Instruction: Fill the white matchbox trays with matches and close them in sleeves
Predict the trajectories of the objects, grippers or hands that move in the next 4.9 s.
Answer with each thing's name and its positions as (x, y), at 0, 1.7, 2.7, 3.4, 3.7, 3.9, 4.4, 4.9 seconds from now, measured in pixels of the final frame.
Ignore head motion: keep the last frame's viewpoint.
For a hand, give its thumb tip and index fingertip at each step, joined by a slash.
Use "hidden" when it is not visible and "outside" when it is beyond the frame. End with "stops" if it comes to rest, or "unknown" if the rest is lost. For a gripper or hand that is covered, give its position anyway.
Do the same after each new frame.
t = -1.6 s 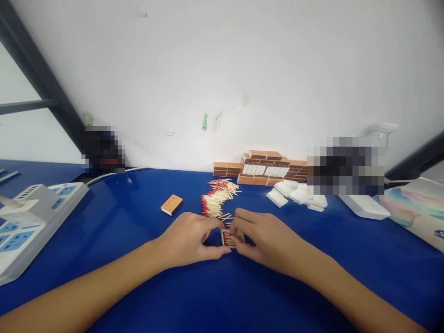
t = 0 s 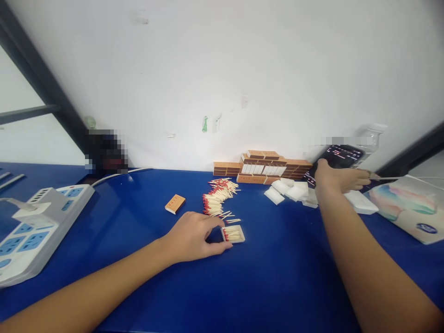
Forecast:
red-tipped match: (234, 221) (234, 221) (230, 221) (228, 228) (227, 228) (226, 229) hidden hidden
left hand: (229, 245)/(223, 231) (230, 247)/(222, 234) (225, 243)/(221, 230) stops

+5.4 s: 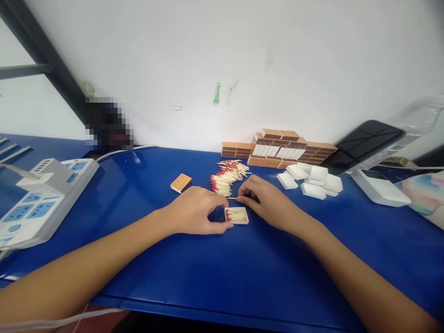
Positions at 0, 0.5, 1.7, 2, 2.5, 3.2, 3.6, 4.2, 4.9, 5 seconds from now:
white matchbox tray with matches: (237, 216) (233, 211) (234, 211) (233, 209) (233, 210) (244, 238) (238, 223) (232, 208) stops
red-tipped match: (233, 198) (233, 209) (234, 209) hidden hidden hidden hidden hidden hidden hidden
small bunch of red-tipped matches: hidden hidden hidden hidden hidden (222, 194) (225, 198) (237, 195) (233, 207) (232, 208)
left hand: (231, 224)/(225, 212) (230, 220)/(222, 209) (230, 218)/(221, 209) (230, 218)/(222, 209) (229, 218)/(221, 209) (234, 247)/(227, 233) (231, 232)/(223, 220) (227, 217)/(218, 208) stops
right hand: (239, 197)/(241, 199) (238, 208)/(239, 211) (238, 204)/(240, 209) (238, 205)/(240, 210) (238, 204)/(240, 209) (226, 199)/(222, 196) (229, 198)/(232, 202) (244, 195)/(247, 200) (241, 204)/(242, 210) (239, 205)/(241, 210)

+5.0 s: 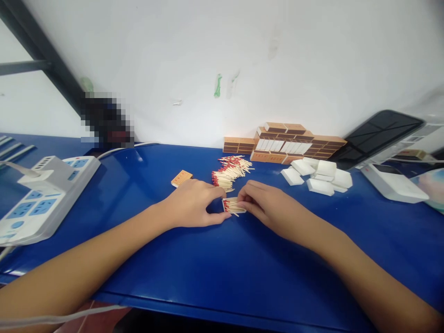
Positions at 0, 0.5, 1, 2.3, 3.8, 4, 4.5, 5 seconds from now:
right hand: (242, 201)/(243, 207) (243, 202)/(241, 207) (242, 201)/(242, 204) (241, 203)/(242, 206) (235, 217)/(241, 218) (241, 211)/(241, 214) (249, 195)/(249, 200) (274, 171)/(277, 176)

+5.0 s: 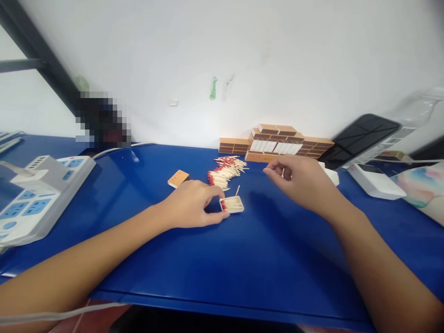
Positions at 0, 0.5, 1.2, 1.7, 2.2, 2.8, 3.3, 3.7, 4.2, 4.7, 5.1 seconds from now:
white matchbox tray with matches: (232, 205) (230, 206) (232, 204) (233, 205) (231, 202) (228, 188) (228, 185) (229, 185) (229, 191) (234, 189) hidden
orange matchbox sleeve: (322, 141) (322, 141) (322, 141) (322, 141) (321, 136) (321, 126) (250, 176) (249, 178) (233, 192) (238, 191) (230, 133)
left hand: (227, 214)/(222, 203) (226, 214)/(220, 204) (227, 211)/(223, 200) (227, 214)/(223, 203) (224, 211)/(221, 199) (222, 198)/(219, 186) (222, 195)/(221, 181) (225, 197)/(222, 179) (231, 206)/(233, 175) (228, 204)/(235, 168) (194, 175)/(177, 167)
right hand: (267, 171)/(270, 176) (245, 189)/(247, 194) (279, 167)/(285, 172) (323, 139)/(326, 142) (322, 140)/(327, 149) (329, 126)/(328, 138) (256, 170)/(260, 187) (256, 171)/(251, 174) (242, 192)/(229, 183) (232, 201)/(233, 192) (229, 140)/(237, 137)

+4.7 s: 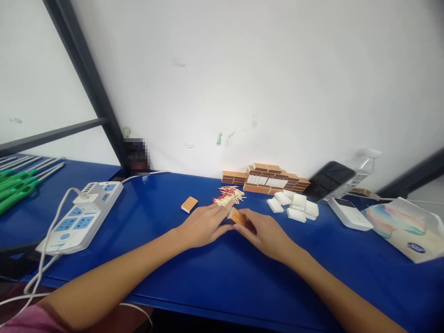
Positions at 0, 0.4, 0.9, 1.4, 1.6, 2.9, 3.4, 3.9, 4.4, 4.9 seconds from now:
orange matchbox sleeve: (239, 217) (233, 171) (239, 171) stops
white matchbox tray: (275, 205) (275, 205) (275, 205) (275, 205) (275, 205) (231, 226) (215, 229) (214, 225) (215, 230) (216, 227)
left hand: (232, 227)/(236, 199) (205, 201)/(191, 194) (199, 205)/(190, 199) (195, 206)/(189, 205) (197, 203)/(193, 198) (210, 224)/(211, 205) (215, 239)/(213, 226) (213, 234)/(212, 224) stops
right hand: (235, 225)/(235, 217) (232, 175)/(238, 172) (239, 175)/(238, 171) (233, 180)/(231, 180) (230, 197)/(229, 198) (237, 231)/(237, 234) (225, 217)/(225, 215) (226, 217)/(229, 220) (231, 218)/(235, 221) (231, 218)/(234, 222)

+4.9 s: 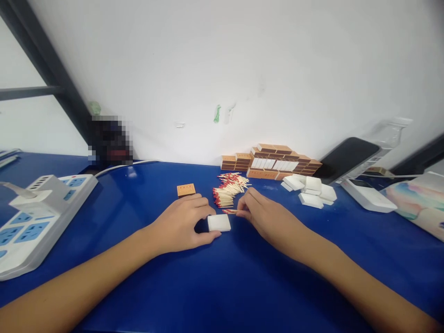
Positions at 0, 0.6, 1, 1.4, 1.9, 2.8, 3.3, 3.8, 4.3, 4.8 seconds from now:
small bunch of red-tipped matches: (230, 212) (223, 223) (222, 225) (222, 228) (220, 227) (220, 227) (220, 227) (220, 227) (220, 227) hidden
small bunch of red-tipped matches: hidden hidden hidden hidden hidden hidden (224, 207) (224, 206) (227, 207) (219, 218)
right hand: (237, 210)/(241, 215) (237, 220)/(239, 223) (233, 224)/(233, 226) (229, 226)/(229, 230) (229, 208)/(229, 209) (230, 209)/(229, 210) (228, 208)/(232, 209) (227, 207)/(235, 208) (230, 207)/(238, 206) (222, 220)/(227, 219)

